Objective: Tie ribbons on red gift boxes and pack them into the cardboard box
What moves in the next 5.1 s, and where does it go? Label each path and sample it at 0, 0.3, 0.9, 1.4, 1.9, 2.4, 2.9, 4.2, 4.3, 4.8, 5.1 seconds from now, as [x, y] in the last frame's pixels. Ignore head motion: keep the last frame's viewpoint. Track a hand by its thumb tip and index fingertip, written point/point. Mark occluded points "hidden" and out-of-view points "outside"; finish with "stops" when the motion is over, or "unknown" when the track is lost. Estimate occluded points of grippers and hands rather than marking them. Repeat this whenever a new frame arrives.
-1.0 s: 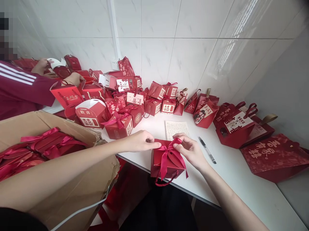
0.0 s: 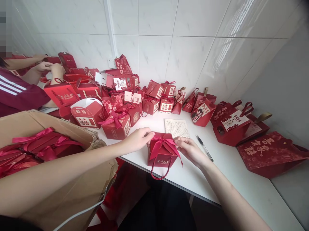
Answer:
left hand: [155, 132]/[149, 141] [154, 134]/[146, 141] [155, 138]/[154, 136] [162, 139]/[162, 143] [163, 144]/[162, 146] [162, 144]/[162, 144] [162, 143]/[161, 144] [155, 134]/[148, 141] [155, 134]/[148, 141] [154, 135]/[148, 142] [160, 135]/[153, 141]
right hand: [174, 141]/[178, 148] [174, 141]/[176, 147] [156, 165]/[157, 150] [160, 156]/[156, 157] [158, 160]/[155, 159] [164, 169]/[159, 163] [172, 153]/[183, 161] [172, 139]/[176, 147] [173, 138]/[177, 146] [174, 137]/[180, 145] [170, 151]/[173, 130]

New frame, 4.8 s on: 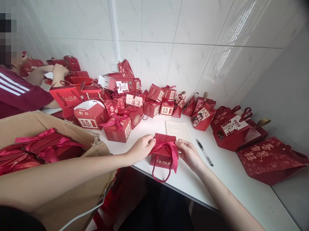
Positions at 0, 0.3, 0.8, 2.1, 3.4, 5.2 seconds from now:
red gift box with ribbon bow and cord handle: [163, 151] [163, 152] [168, 143] [166, 144] [0, 156] outside
left hand: [155, 139]/[149, 145] [160, 139]/[153, 144] [165, 156]/[166, 158] [157, 155]/[165, 143] outside unknown
right hand: [174, 141]/[180, 148] [170, 155]/[173, 134] [165, 156]/[181, 133] [167, 157]/[185, 131] unknown

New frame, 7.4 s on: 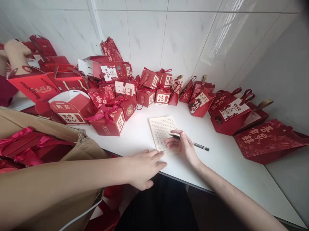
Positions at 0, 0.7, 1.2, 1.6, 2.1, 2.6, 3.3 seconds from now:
black and clear pen: [189, 141] [191, 143] [191, 143] [190, 144] [190, 145] [197, 144] [188, 149]
left hand: [152, 184]/[165, 166] [153, 180]/[166, 166] [152, 180]/[167, 165] [153, 180]/[167, 165] [152, 180]/[167, 165] [156, 163]/[162, 150] [120, 123]/[104, 108]
right hand: [182, 130]/[173, 135] [170, 141]/[179, 148] [171, 141]/[180, 148] [171, 143]/[180, 148] [171, 144]/[180, 149] [182, 129]/[179, 132] [176, 136]/[176, 141]

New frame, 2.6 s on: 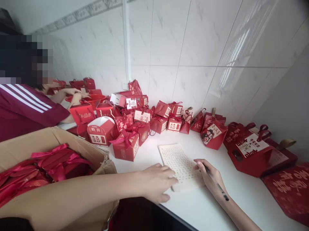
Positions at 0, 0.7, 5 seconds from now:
red gift box with ribbon bow and cord handle: [126, 146] [127, 147] [71, 176]
black and clear pen: [215, 182] [206, 187] hidden
left hand: [170, 198]/[176, 182] [138, 147]/[126, 132] [71, 196]/[73, 169]
right hand: [197, 161]/[194, 164] [191, 169]/[191, 175] unknown

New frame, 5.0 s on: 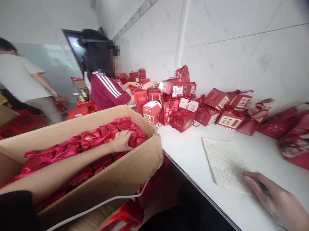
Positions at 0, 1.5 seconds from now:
left hand: [133, 148]/[134, 132] [195, 191]/[219, 186]

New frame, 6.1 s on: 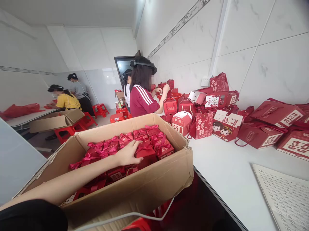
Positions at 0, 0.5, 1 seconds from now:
left hand: [142, 157]/[142, 142] [147, 164]/[148, 148] [179, 150]/[179, 144]

